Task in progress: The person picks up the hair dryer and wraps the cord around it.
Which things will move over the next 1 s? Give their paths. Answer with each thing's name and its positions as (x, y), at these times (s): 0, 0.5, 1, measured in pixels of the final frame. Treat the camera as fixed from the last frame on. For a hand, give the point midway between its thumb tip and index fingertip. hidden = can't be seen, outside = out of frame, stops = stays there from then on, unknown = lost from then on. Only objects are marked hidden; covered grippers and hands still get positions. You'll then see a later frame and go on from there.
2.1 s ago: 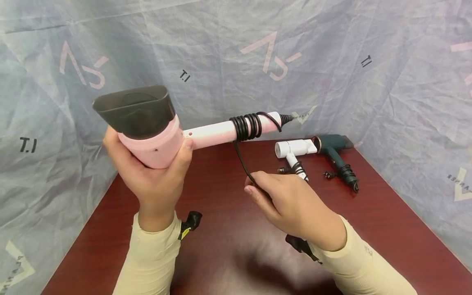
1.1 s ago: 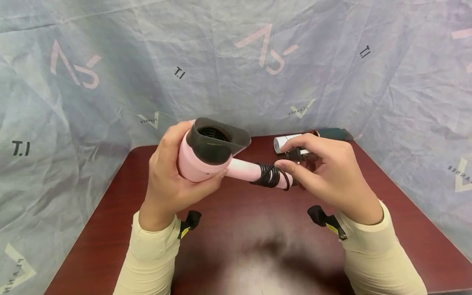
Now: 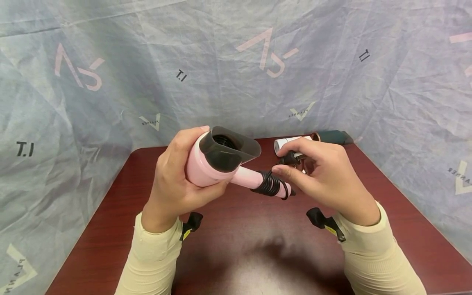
pink hair dryer with black cord: (225, 169) (223, 166) (215, 165)
left hand: (219, 153) (215, 150) (210, 146)
right hand: (279, 168) (276, 166) (266, 159)

